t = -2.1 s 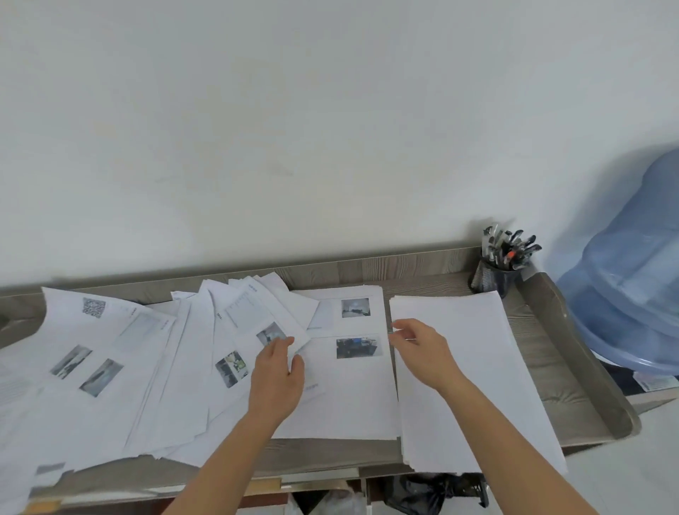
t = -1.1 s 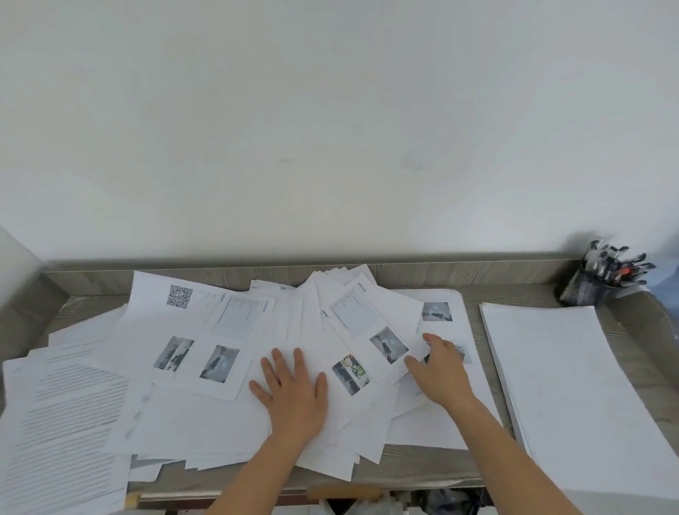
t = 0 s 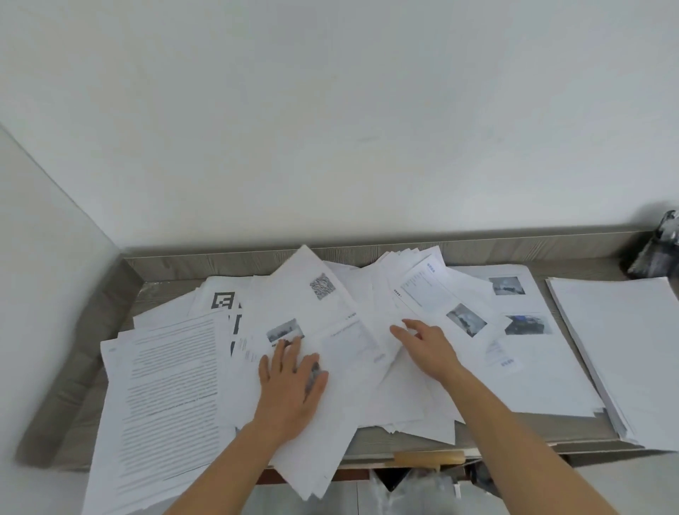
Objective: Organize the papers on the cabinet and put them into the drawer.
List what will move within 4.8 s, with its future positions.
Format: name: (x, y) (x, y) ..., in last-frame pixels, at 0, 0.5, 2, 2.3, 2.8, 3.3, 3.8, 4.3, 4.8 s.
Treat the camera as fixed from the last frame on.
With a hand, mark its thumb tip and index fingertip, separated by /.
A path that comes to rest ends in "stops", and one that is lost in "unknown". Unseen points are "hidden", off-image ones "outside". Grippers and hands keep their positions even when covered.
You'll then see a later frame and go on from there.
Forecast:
paper stack with QR code and two gray photos: (313, 334) (323, 348) (336, 344) (337, 349) (345, 356) (389, 300) (436, 291) (414, 302) (418, 368)
left hand: (324, 373)/(317, 355) (299, 364)/(263, 327) (276, 342)/(257, 338) (304, 339)/(274, 327) (308, 352)/(311, 345) (347, 315)/(326, 293) (381, 304)/(383, 277) (367, 307)/(369, 297) (372, 355)/(370, 343)
right hand: (392, 326)/(401, 320) (381, 335)/(403, 322) (385, 339)/(403, 323) (375, 344)/(382, 325) (387, 342)/(379, 348) (434, 307)/(425, 292) (475, 321)/(478, 292) (522, 336)/(529, 324) (536, 362)/(573, 362)

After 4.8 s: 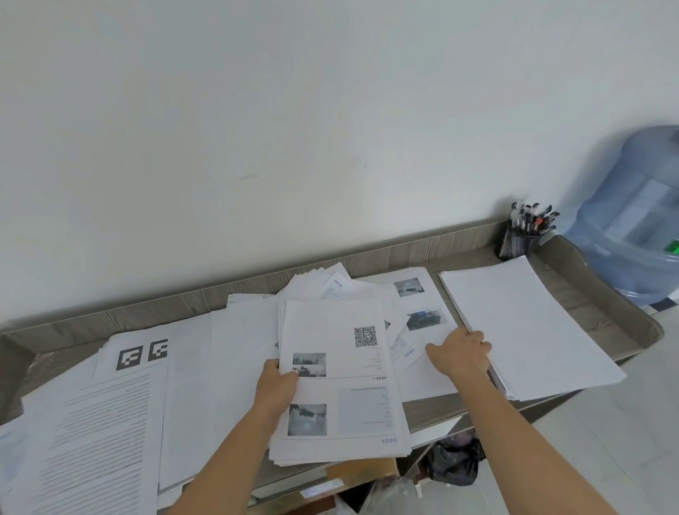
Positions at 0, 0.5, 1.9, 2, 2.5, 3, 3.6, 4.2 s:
printed sheets with dark blue photo: (424, 334) (420, 334) (335, 353) (331, 326) (319, 311) (401, 313) (523, 325) (522, 326)
left hand: (292, 375)/(290, 364) (290, 378)/(288, 367) (288, 366)/(290, 346) (283, 349)/(285, 329) (271, 335)/(263, 310) (353, 335)/(351, 315) (486, 330)/(490, 327) (449, 306)/(431, 300)
right hand: (434, 346)/(463, 340) (432, 321)/(428, 333) (383, 343)/(393, 331) (375, 324)/(369, 318) (367, 324)/(359, 302) (463, 324)/(456, 311) (567, 313)/(568, 306) (518, 309)/(527, 291)

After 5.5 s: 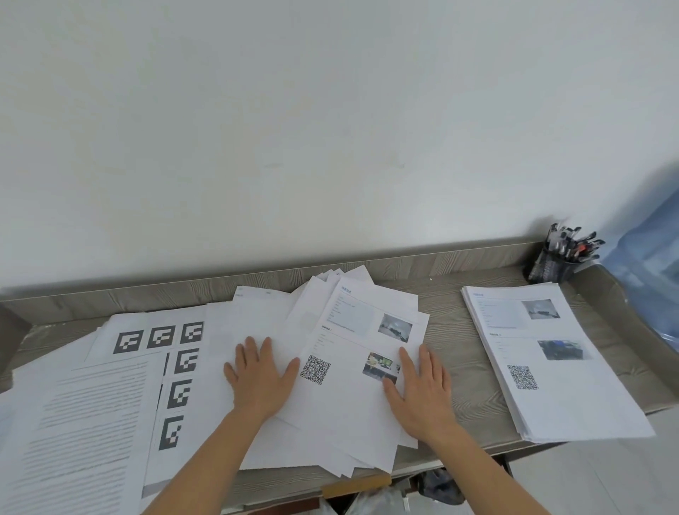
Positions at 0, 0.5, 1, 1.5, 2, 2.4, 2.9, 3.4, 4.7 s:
paper stack with QR code and colorful photo: (348, 370) (333, 379) (341, 383) (333, 367) (339, 368) (350, 364) (370, 364) (377, 292) (400, 345)
left hand: (294, 355)/(265, 335) (285, 364)/(250, 337) (323, 373)/(287, 347) (313, 364)/(276, 346) (312, 362)/(270, 353) (318, 364)/(277, 348) (320, 357)/(294, 342) (341, 304)/(335, 286) (283, 366)/(275, 352)
right hand: (386, 374)/(405, 344) (386, 367)/(400, 338) (411, 359)/(408, 367) (423, 403)/(417, 400) (398, 362)/(397, 374) (393, 356)/(410, 352) (407, 357)/(400, 349) (437, 312)/(426, 296) (451, 353)/(438, 343)

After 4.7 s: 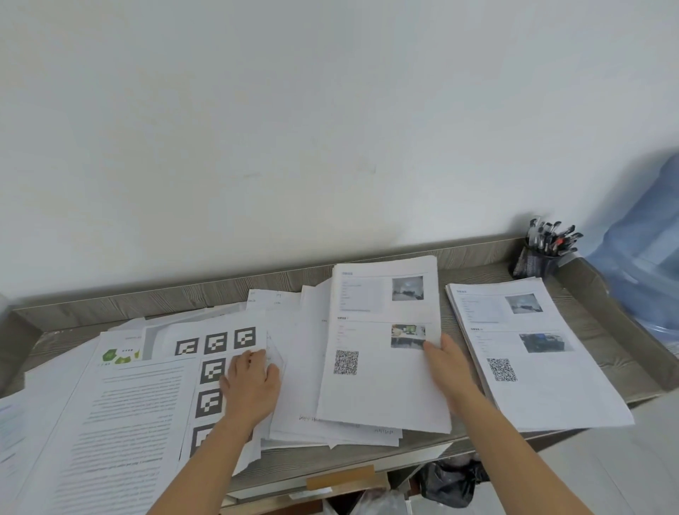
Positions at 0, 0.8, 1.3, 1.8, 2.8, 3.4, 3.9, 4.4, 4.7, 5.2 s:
paper stack with QR code and colorful photo: (384, 342) (349, 367) (354, 375) (357, 365) (359, 369) (375, 346) (372, 318) (373, 320) (375, 323) (379, 341)
left hand: (268, 363)/(263, 350) (308, 358)/(279, 353) (316, 368)/(282, 351) (314, 364)/(281, 346) (302, 358)/(282, 348) (319, 327)/(318, 315) (334, 321)/(326, 295) (330, 300)/(312, 284) (330, 300)/(316, 271) (324, 328)/(329, 320)
right hand: (428, 346)/(416, 338) (407, 351)/(411, 357) (410, 368)/(410, 367) (396, 350)/(394, 353) (384, 363)/(382, 360) (412, 338)/(404, 328) (424, 324)/(419, 301) (435, 315)/(426, 292) (431, 311)/(430, 281) (422, 320)/(418, 336)

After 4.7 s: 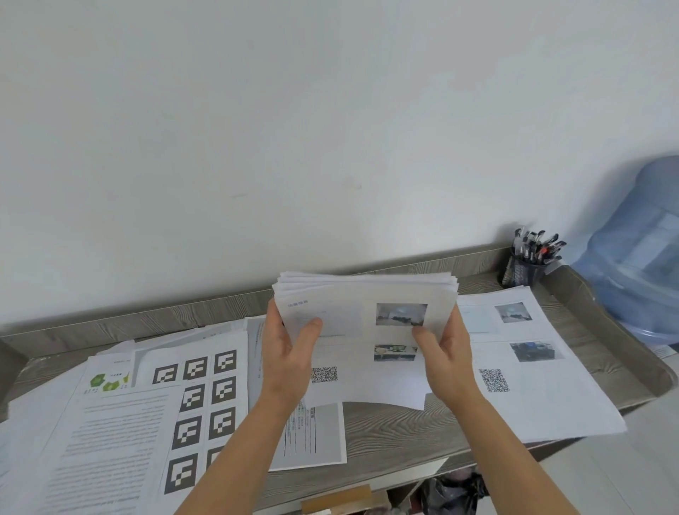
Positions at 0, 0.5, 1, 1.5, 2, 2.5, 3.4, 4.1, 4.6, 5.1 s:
paper stack with QR code and colorful photo: (366, 338) (371, 355) (452, 340) (503, 364) (502, 368) (492, 346) stops
paper stack with dense text page on top: (108, 451) (108, 451) (108, 451) (108, 451) (108, 451) (108, 451) (133, 447) (171, 419) (193, 419) (142, 428)
left hand: (316, 318)/(303, 289) (314, 345)/(318, 337) (407, 313)/(406, 304) (489, 316)/(448, 317) (483, 331)/(464, 326) (323, 377)/(291, 359) (182, 397)/(158, 400) (189, 417)/(137, 411) (121, 437)/(88, 429) (90, 443)/(38, 474)
right hand: (418, 325)/(416, 296) (411, 334)/(406, 350) (516, 309)/(506, 302) (563, 329)/(572, 318) (542, 347)/(561, 332) (402, 350)/(404, 327) (261, 405)/(272, 382) (250, 411)/(283, 369) (256, 406)/(280, 366) (227, 390)/(261, 363)

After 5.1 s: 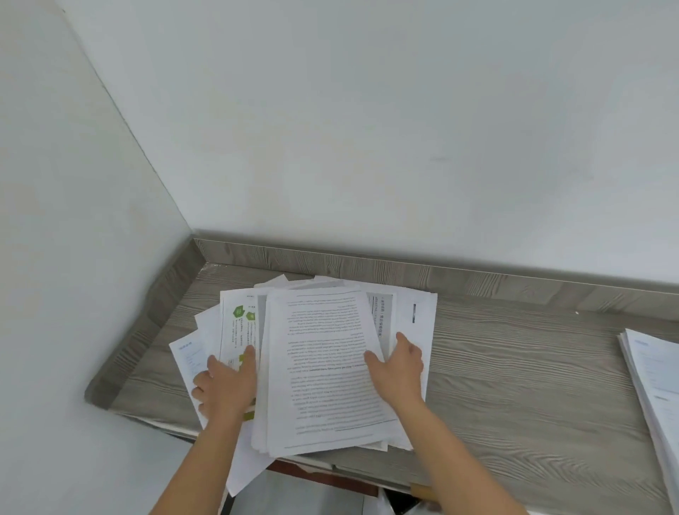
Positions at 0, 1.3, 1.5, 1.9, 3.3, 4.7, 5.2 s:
paper stack with dense text page on top: (324, 366) (307, 360) (318, 369) (348, 356) (438, 347) (493, 338) (504, 330)
left hand: (251, 350)/(210, 358) (285, 351)/(280, 342) (296, 358)/(297, 341) (329, 347)/(339, 320) (367, 338)/(365, 303) (421, 306)/(419, 292) (358, 293)/(303, 290)
right hand: (367, 350)/(398, 334) (348, 349)/(357, 332) (366, 340)/(384, 335) (392, 324)/(361, 335) (472, 326)/(461, 316) (497, 316)/(484, 301) (525, 310)/(514, 300)

